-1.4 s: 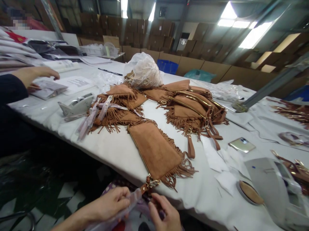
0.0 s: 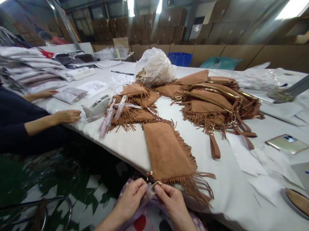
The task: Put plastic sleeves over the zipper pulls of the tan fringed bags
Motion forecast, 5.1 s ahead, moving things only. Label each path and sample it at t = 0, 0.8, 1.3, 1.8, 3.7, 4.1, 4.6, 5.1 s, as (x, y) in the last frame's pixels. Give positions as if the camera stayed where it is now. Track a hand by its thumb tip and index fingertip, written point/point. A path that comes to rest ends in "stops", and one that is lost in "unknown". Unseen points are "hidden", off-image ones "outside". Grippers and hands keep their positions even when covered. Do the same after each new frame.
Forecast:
tan fringed bag with wrist strap: (168, 151) (166, 151) (166, 151) (165, 152) (182, 148) (182, 151) stops
long clear plastic sleeve: (138, 208) (147, 198) (145, 197) (137, 202) (155, 175) (142, 193) (143, 198) (142, 200)
left hand: (148, 183)/(146, 193) (150, 183)/(150, 191) (153, 181)/(153, 188) (152, 170)/(147, 178) (160, 170)/(156, 164) (155, 172)/(151, 165) (153, 171)/(153, 176) (152, 181)/(153, 190)
right hand: (156, 184)/(155, 194) (158, 183)/(156, 192) (161, 181)/(154, 190) (154, 184)/(156, 195) unknown

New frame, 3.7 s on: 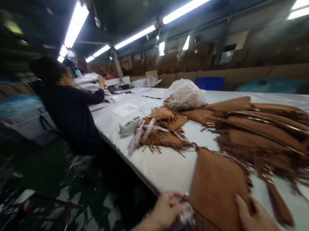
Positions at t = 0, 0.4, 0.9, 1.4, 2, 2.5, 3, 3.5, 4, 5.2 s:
tan fringed bag with wrist strap: (219, 191) (218, 195) (218, 195) (217, 194) (213, 192) (211, 189) (213, 192) stops
long clear plastic sleeve: (182, 218) outside outside outside outside outside outside outside outside (177, 229)
left hand: (189, 213)/(184, 203) (183, 214)/(177, 202) (181, 211)/(180, 219) (179, 225)/outside (174, 221)/outside (172, 220)/outside (176, 216)/outside (179, 216)/(179, 226) (178, 215)/(178, 228) (178, 217)/(184, 227)

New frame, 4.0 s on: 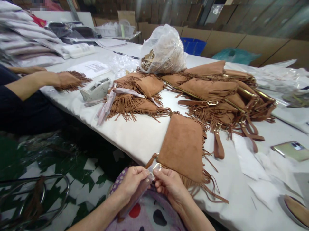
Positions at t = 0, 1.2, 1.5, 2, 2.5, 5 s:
long clear plastic sleeve: (138, 192) (150, 179) (150, 178) (146, 182) (149, 181) (152, 182)
left hand: (152, 169)/(151, 177) (151, 171)/(156, 177) (150, 181)/(157, 177) (142, 189)/(148, 176) (144, 174)/(147, 175) (156, 182)/(153, 189)
right hand: (153, 168)/(154, 177) (152, 168)/(154, 177) (154, 168)/(153, 174) (154, 166)/(154, 174) (156, 166)/(156, 175) (178, 198)/(175, 211)

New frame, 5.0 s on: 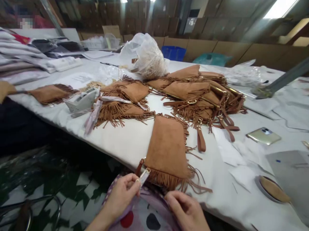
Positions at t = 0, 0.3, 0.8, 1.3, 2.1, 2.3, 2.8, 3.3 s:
tan fringed bag with wrist strap: (168, 146) (168, 148) (167, 148) (167, 150) (168, 151) stops
long clear plastic sleeve: (140, 182) (142, 184) (142, 186) (140, 190) (144, 192) (147, 192) (147, 188) (145, 193)
left hand: (143, 182)/(141, 189) (142, 185)/(144, 192) (141, 180)/(140, 191) (141, 181)/(141, 190) (144, 182)/(139, 180) (147, 188)/(146, 187) (142, 185)/(140, 180) (143, 182)/(146, 186)
right hand: (160, 192)/(160, 205) (143, 182)/(146, 197) (142, 182)/(145, 192) (143, 187)/(144, 190) (147, 184)/(144, 180) (152, 179)/(147, 176) (166, 188)/(164, 185) (159, 180)/(156, 173)

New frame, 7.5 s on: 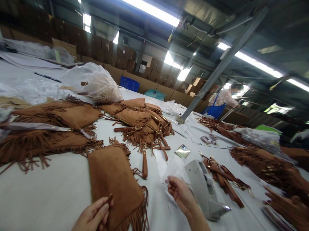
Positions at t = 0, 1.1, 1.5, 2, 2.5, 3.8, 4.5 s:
tan fringed bag with wrist strap: (115, 184) (110, 178) stops
short clear plastic sleeve: (171, 172) (122, 205) (118, 206) (113, 200) (112, 208) (124, 199) (123, 198)
left hand: (111, 202)/(113, 206) (110, 207)/(110, 212) (111, 213)/(111, 218) (105, 204)/(108, 207) (103, 204)/(107, 206) (106, 208)/(109, 211) (106, 209)/(108, 214)
right hand: (169, 175)/(168, 178) (122, 211)/(119, 219) (120, 212)/(120, 222) (102, 216)/(102, 228) (96, 228)/(94, 230) (117, 196)/(117, 206) (115, 198)/(112, 213)

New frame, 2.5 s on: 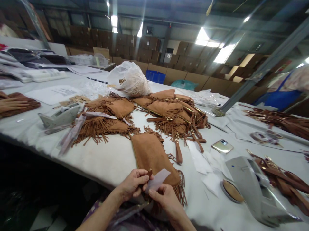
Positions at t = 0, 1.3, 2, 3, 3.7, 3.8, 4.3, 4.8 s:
short clear plastic sleeve: (158, 180) (166, 177) (166, 176) (162, 182) (132, 200) (132, 201) (138, 199) (136, 206)
left hand: (151, 176)/(152, 179) (152, 180)/(154, 183) (152, 180)/(154, 184) (141, 189)/(142, 179) (139, 201)/(138, 209) (138, 201)/(138, 209) (138, 190)/(135, 203) (133, 213)/(127, 218)
right hand: (149, 190)/(146, 192) (161, 173)/(161, 181) (159, 174)/(157, 185) (149, 185)/(149, 188) (144, 202)/(140, 190) (145, 199)/(145, 184) (148, 196)/(146, 187) (147, 197)/(144, 189)

